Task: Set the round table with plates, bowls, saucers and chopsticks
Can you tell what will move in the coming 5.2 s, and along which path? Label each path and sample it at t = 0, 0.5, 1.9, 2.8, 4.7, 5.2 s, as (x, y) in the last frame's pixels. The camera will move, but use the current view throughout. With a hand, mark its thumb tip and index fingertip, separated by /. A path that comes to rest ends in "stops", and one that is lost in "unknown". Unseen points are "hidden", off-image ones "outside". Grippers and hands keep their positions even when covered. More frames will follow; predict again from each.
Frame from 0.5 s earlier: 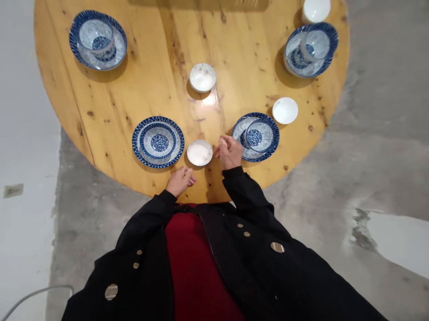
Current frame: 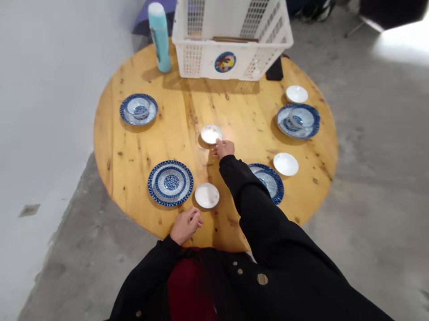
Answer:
small white saucer: (211, 135) (209, 141) (139, 141) (138, 132) stops
left hand: (200, 213)/(201, 218) (182, 184)/(184, 186) (136, 147)/(141, 143) (132, 144)/(135, 143) (341, 285)/(341, 283) (356, 241)/(352, 241)
right hand: (217, 140)/(216, 143) (214, 149)/(212, 148) (156, 146)/(156, 147) (157, 139)/(162, 140) unknown

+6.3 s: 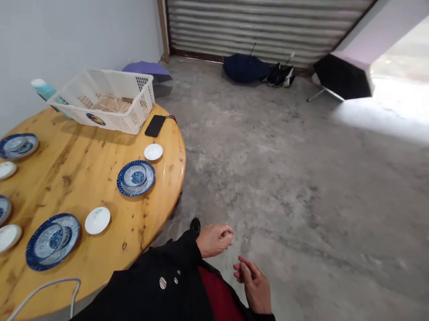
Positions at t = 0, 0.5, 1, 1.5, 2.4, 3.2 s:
bundle of wooden chopsticks: (130, 106) (130, 106) (130, 106) (130, 106) (137, 107) (135, 114)
left hand: (230, 236)/(235, 237) (221, 169)/(225, 171) (208, 140)/(209, 144) (176, 145)/(179, 148) (138, 131)/(140, 137) (138, 137)/(140, 142)
right hand: (241, 260)/(238, 259) (249, 183)/(247, 188) (229, 126)/(227, 132) (178, 77)/(177, 84) (138, 112)/(139, 111) (141, 115)/(140, 112)

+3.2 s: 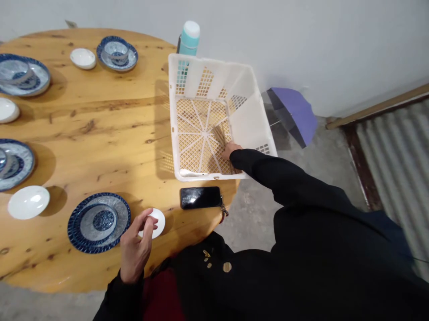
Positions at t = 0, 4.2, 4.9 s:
bundle of wooden chopsticks: (223, 145) (120, 304) (124, 301)
left hand: (153, 217)/(154, 211) (148, 285)/(145, 282) (145, 282)/(152, 276)
right hand: (224, 155)/(229, 149) outside/(111, 312) outside

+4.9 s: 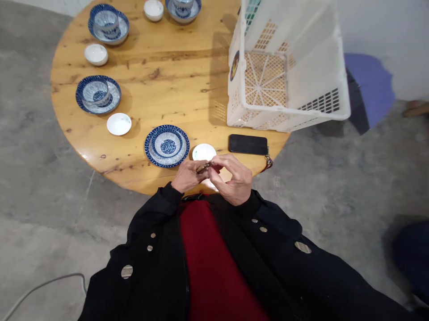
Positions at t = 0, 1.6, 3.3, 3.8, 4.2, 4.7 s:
bundle of wooden chopsticks: (202, 168) (198, 170) (189, 169) (182, 169) (178, 177) (171, 175)
left hand: (209, 171)/(212, 173) (206, 176)/(202, 181) (196, 173)/(196, 178) (190, 171)/(191, 176) (186, 179)/(186, 186) (179, 179)/(180, 183)
right hand: (212, 168)/(207, 167) (204, 128)/(209, 128) (213, 128)/(215, 131) (219, 162)/(220, 166) (204, 171)/(206, 178) (200, 171)/(202, 175)

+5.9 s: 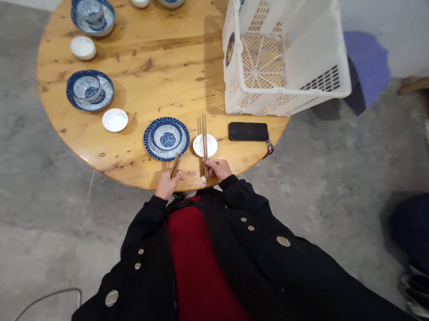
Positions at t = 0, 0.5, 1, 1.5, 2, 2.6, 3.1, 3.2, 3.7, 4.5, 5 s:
bundle of wooden chopsticks: (174, 169) (173, 169) (172, 169) (172, 169) (170, 169) (180, 192) (198, 205) (194, 208) (178, 210) (115, 195) (118, 194)
left hand: (182, 172)/(183, 176) (181, 171)/(182, 178) (179, 172)/(181, 179) (180, 171)/(181, 178) (179, 171)/(181, 178) (200, 184)/(199, 178) (214, 194)/(210, 196) (207, 195)/(205, 198) (188, 197)/(189, 198) (126, 185)/(135, 188) (129, 184)/(137, 188)
right hand: (204, 161)/(207, 168) (202, 147)/(209, 147) (202, 146)/(207, 146) (201, 146)/(207, 147) (203, 145)/(209, 146) (187, 179)/(194, 185) (223, 167)/(216, 171) (228, 150)/(222, 154) (219, 149)/(215, 149) (202, 145)/(205, 146) (203, 145)/(207, 146)

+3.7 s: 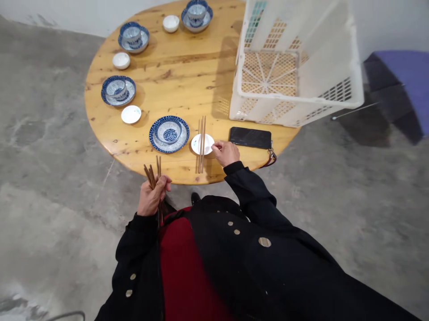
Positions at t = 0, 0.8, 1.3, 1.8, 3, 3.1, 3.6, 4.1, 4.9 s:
bundle of wooden chopsticks: (156, 187) (111, 165) (114, 166) (114, 165) (114, 164) (115, 164) (118, 166) (104, 171) (65, 164)
pair of wooden chopsticks: hidden hidden hidden hidden hidden hidden hidden (109, 156) (105, 137)
left hand: (166, 176)/(170, 181) (120, 158)/(128, 165) (123, 158)/(130, 165) (123, 158)/(130, 165) (123, 158)/(131, 164) (123, 158)/(131, 165) (127, 157)/(135, 165) (112, 161)/(128, 168) (55, 148)/(78, 152)
right hand: (213, 148)/(211, 148) (199, 143)/(203, 145) (201, 143)/(205, 145) (199, 143)/(206, 145) (199, 144)/(205, 146) (198, 144)/(204, 146) (151, 148)/(156, 149) (93, 149)/(112, 161) (101, 127)/(109, 135)

